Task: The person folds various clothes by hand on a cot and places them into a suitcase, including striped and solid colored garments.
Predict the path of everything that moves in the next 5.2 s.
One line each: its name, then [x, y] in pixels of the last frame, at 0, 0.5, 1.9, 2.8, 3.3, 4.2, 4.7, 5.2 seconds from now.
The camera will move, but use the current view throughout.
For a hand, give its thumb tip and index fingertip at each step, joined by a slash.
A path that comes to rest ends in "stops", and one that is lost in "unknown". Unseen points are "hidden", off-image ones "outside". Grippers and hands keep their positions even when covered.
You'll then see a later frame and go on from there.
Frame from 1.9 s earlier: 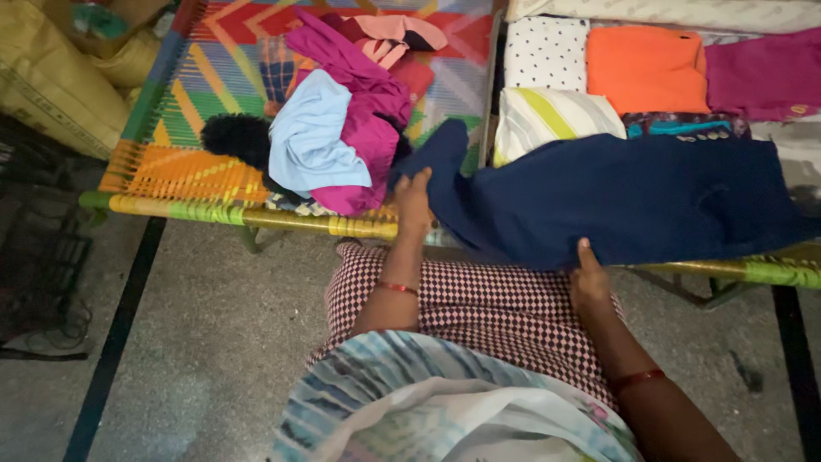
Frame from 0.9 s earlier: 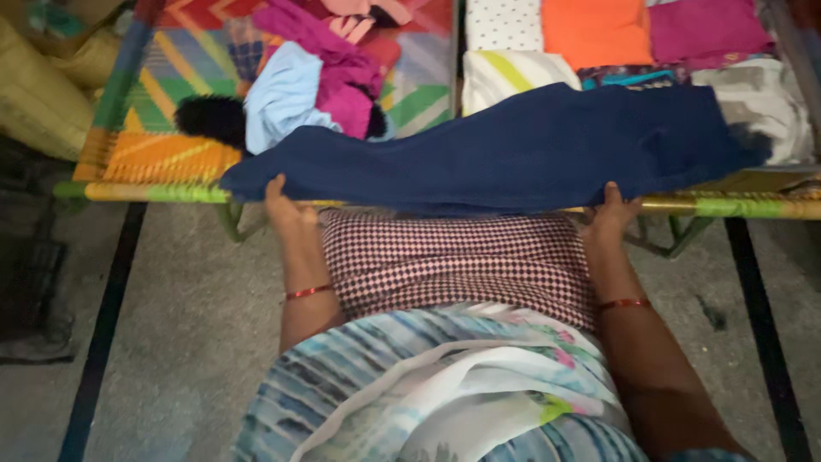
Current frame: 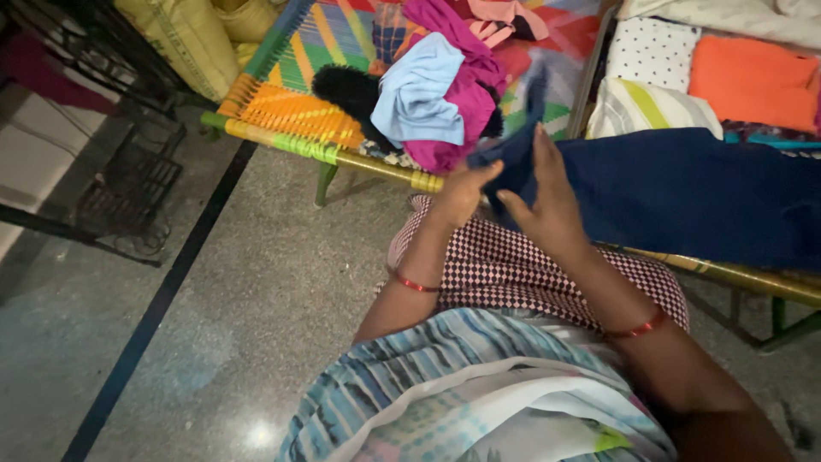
navy blue pants: [629, 193] [631, 191] [629, 199] [594, 172] [692, 192] [731, 202] [700, 206] [715, 198]
left hand: [492, 170]/[502, 151] [461, 134]/[495, 120] [487, 134]/[436, 86] [335, 128]/[351, 106] [520, 153]/[509, 111] [559, 219]/[554, 189] [568, 227]/[560, 220] [608, 176]/[605, 165]
right hand: [504, 193]/[544, 130] [547, 139]/[550, 86] [473, 179]/[470, 146] [571, 189]/[598, 165] [555, 163]/[529, 145] outside [820, 229]/outside outside

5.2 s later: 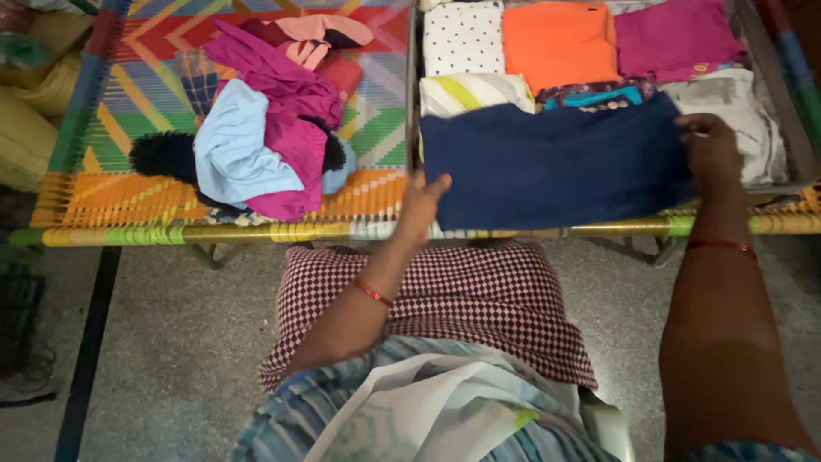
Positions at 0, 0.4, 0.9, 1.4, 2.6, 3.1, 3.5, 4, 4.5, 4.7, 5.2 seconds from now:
navy blue pants: [554, 164] [487, 156] [492, 164] [495, 157] [499, 159] [442, 149] [451, 152] [509, 146] [518, 159] [516, 170] [510, 185]
left hand: [447, 177]/[447, 163] [373, 154]/[372, 143] [375, 179]/[381, 169] [372, 172]/[382, 165] [385, 163]/[396, 160] [324, 148]/[345, 139] [365, 144]/[379, 130] [576, 166]/[575, 129] [448, 164]/[450, 153] [458, 161]/[472, 158] [463, 179]/[449, 165]
right hand: [686, 135]/[683, 121] [607, 154]/[601, 143] [589, 156]/[592, 145] [444, 191]/[464, 152] [403, 222]/[417, 173] [439, 222]/[439, 171] [416, 225]/[426, 174] [498, 201]/[495, 190] [529, 198]/[509, 181] [542, 210]/[510, 192] [539, 219]/[546, 207]

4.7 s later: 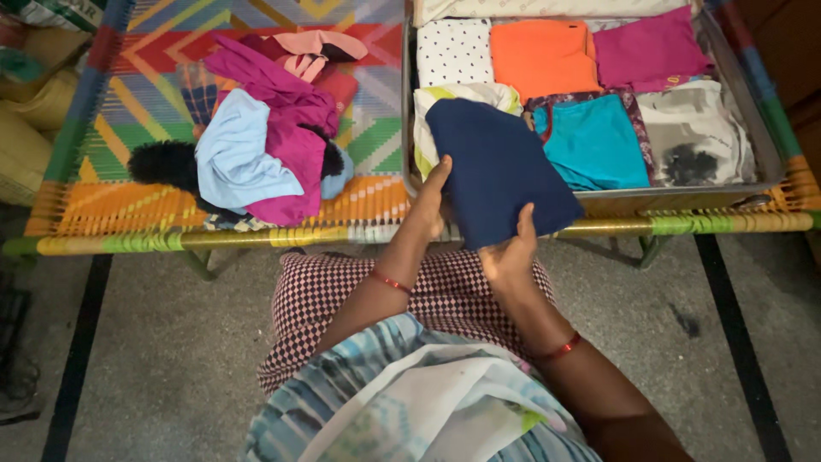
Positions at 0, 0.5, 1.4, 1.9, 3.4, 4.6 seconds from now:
navy blue pants: [503, 169] [498, 186] [498, 181] [524, 175] [503, 189] [572, 173]
left hand: [449, 162]/[462, 161] [454, 180]/[440, 168] [461, 190]/[428, 169] [470, 189]/[422, 170] [450, 199]/[457, 200] [509, 189]/[516, 183]
right hand: [528, 205]/[498, 190] [526, 216]/[532, 207] [531, 208]/[522, 197] [538, 206]/[546, 175] [617, 200]/[567, 181] [580, 232]/[586, 203]

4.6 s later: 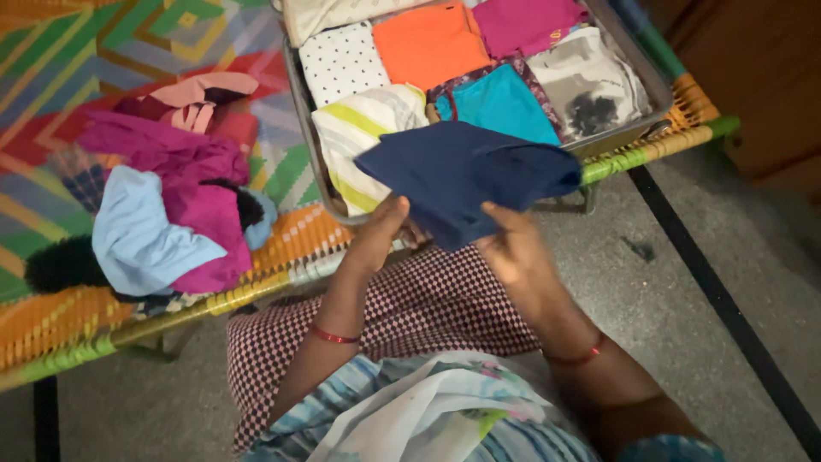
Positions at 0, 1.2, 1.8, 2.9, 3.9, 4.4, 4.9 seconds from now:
navy blue pants: [464, 173] [582, 88] [577, 81] [577, 78] [570, 87] [565, 87] [514, 129]
left hand: [410, 205]/[420, 193] [402, 202]/[386, 170] [402, 205]/[386, 173] [399, 209]/[381, 176] [403, 209]/[383, 178] [398, 203]/[376, 170] [339, 212]/[320, 201]
right hand: [486, 231]/[485, 200] [604, 106]/[624, 110] [571, 117]/[634, 82] [521, 115]/[521, 84] [550, 146]/[554, 143] [533, 143]/[542, 135] [393, 222]/[399, 187]

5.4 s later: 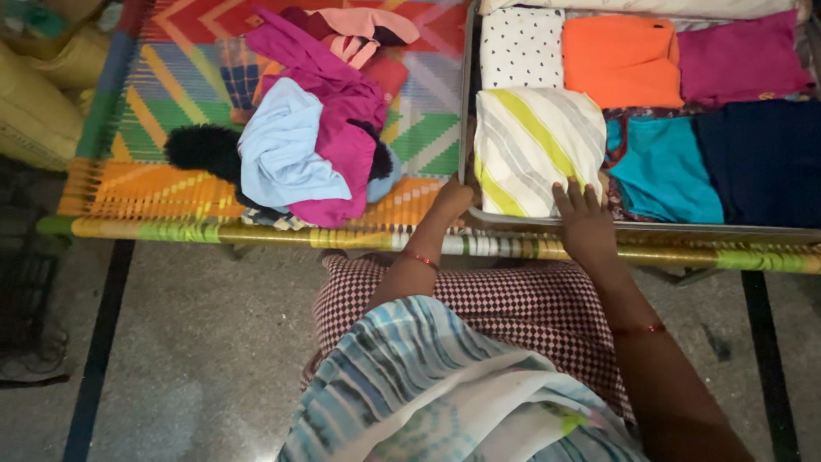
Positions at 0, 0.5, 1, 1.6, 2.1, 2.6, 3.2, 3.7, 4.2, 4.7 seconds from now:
light blue printed shirt: [285, 149] [285, 149] [285, 149] [291, 126] [301, 132] [438, 210] [472, 218] [451, 221] [495, 241] [524, 268]
left hand: [474, 195]/[467, 172] [468, 196]/[460, 174] [456, 196]/[450, 175] [350, 163]/[313, 154] [375, 168]/[364, 154] [531, 258]/[533, 241] [518, 283]/[503, 241] [478, 265]/[492, 241] [431, 254]/[444, 239] [500, 257]/[510, 248]
right hand: [557, 229]/[558, 184] [542, 227]/[542, 183] [537, 221]/[531, 183] [540, 217]/[540, 184] [521, 229]/[533, 193] [531, 238]/[544, 207] [586, 235]/[585, 207] [540, 278]/[536, 255] [595, 267]/[601, 259] [641, 283]/[657, 257]

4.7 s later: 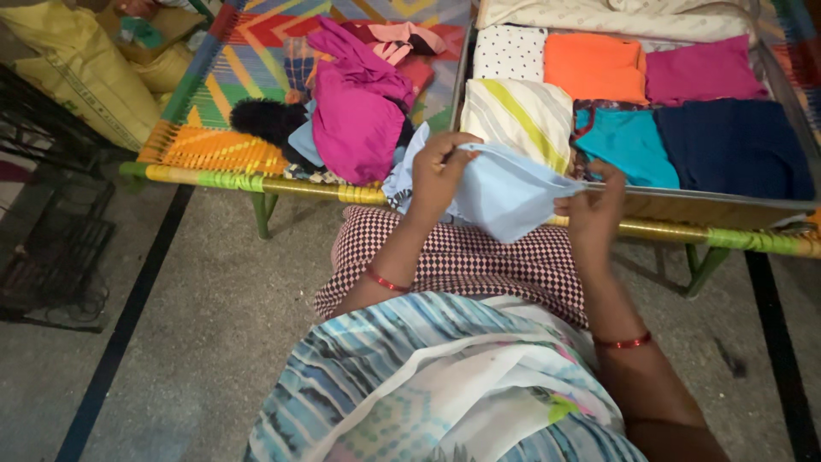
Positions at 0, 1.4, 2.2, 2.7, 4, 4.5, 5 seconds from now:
light blue printed shirt: [494, 189] [441, 194] [473, 208] [467, 193] [496, 256] [562, 219] [619, 185]
left hand: [469, 153]/[476, 144] [514, 231]/[518, 219] [490, 197]/[498, 186] [424, 152]/[427, 138] [544, 206]/[565, 161] [510, 222]/[496, 199] [469, 218]/[468, 203]
right hand: [579, 191]/[589, 169] [533, 212]/[528, 212] [500, 250]/[507, 232] [527, 227]/[534, 209] [548, 221]/[554, 170] [642, 168]/[648, 157] [766, 159]/[770, 143]

